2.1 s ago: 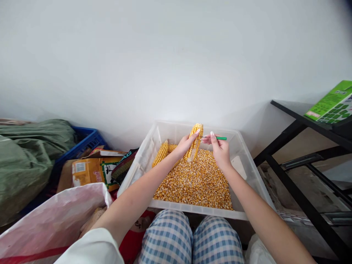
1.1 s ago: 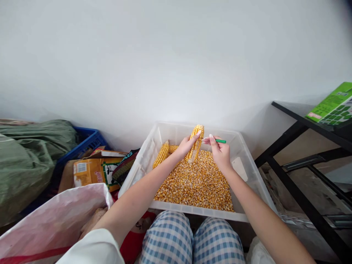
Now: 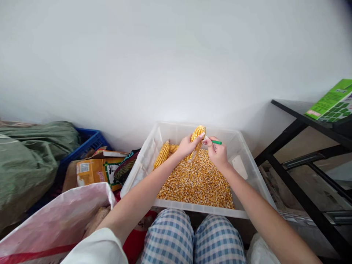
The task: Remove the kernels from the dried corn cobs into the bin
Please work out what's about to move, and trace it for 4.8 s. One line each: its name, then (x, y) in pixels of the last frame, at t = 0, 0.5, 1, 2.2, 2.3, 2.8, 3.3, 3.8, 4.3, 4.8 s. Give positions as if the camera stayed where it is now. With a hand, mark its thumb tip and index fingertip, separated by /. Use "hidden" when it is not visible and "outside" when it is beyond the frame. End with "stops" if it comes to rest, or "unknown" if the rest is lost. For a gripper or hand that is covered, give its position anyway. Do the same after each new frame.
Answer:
green-handled metal pick tool: (212, 141) (210, 141) (219, 135) (209, 141) (214, 138) (218, 136) (218, 137) (217, 138) (217, 138) (211, 141)
right hand: (208, 141)/(204, 143) (209, 138)/(207, 146) (218, 132)/(211, 137) (209, 137)/(204, 143) (211, 136)/(205, 141) (217, 133)/(209, 136) (216, 134)/(208, 136) (215, 136)/(207, 138) (216, 134)/(208, 138) (210, 135)/(207, 143)

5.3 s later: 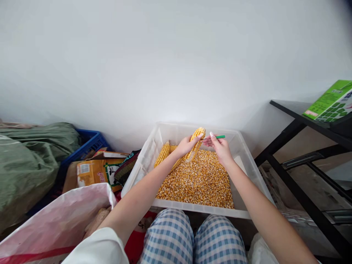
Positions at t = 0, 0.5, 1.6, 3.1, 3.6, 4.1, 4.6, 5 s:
green-handled metal pick tool: (213, 138) (212, 140) (216, 138) (217, 137) (216, 138) (221, 136) (218, 137) (217, 138)
right hand: (212, 134)/(206, 139) (211, 135)/(208, 143) (215, 134)/(207, 137) (218, 132)/(210, 138) (215, 135)/(209, 139) (220, 133)/(213, 137) (218, 134)/(210, 137) (216, 134)/(210, 138)

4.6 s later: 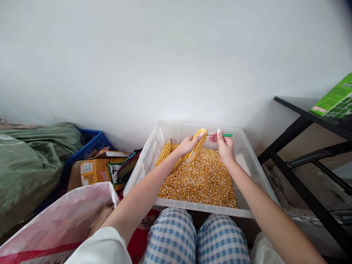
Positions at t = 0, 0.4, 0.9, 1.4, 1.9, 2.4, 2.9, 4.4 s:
green-handled metal pick tool: (221, 135) (220, 136) (216, 137) (224, 132) (214, 138) (223, 133) stops
left hand: (202, 135)/(202, 139) (203, 137)/(202, 140) (203, 139)/(196, 140) (203, 136)/(202, 139) (205, 139)/(201, 143) (203, 137)/(202, 139) (205, 141)/(199, 145) (206, 143)/(199, 146)

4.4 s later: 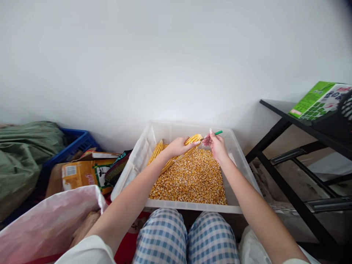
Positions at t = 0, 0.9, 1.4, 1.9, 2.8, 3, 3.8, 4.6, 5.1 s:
partly shelled dried corn cob: (189, 145) (187, 144) (185, 143) (186, 144) (187, 147) (190, 146) (198, 143) stops
green-handled metal pick tool: (212, 136) (208, 137) (200, 140) (206, 137) (197, 141) (200, 139) (208, 136) stops
right hand: (210, 131)/(206, 138) (206, 133)/(201, 139) (198, 138)/(192, 143) (202, 136)/(200, 143) (192, 143)/(194, 145) (194, 140)/(195, 143) (203, 136)/(204, 139) (202, 136)/(202, 139) (200, 138)/(201, 139)

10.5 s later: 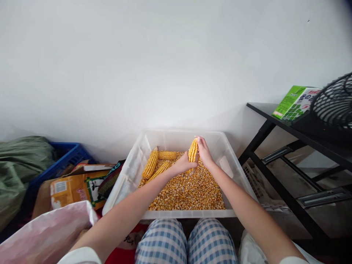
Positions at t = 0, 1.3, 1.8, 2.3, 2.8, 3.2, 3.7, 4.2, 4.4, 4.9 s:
left hand: (198, 165)/(196, 157) (199, 160)/(200, 153) (199, 157)/(199, 152) (196, 155)/(195, 149) (198, 158)/(195, 147) (199, 165)/(193, 150) (199, 168)/(192, 156) (198, 167)/(192, 153) (200, 169)/(194, 155) (201, 165)/(194, 153)
right hand: (200, 139)/(196, 137) (198, 141)/(196, 135) (195, 140)/(196, 134) (193, 142)/(192, 135) (196, 139)/(192, 135) (201, 138)/(198, 139) (203, 139)/(198, 141) unknown

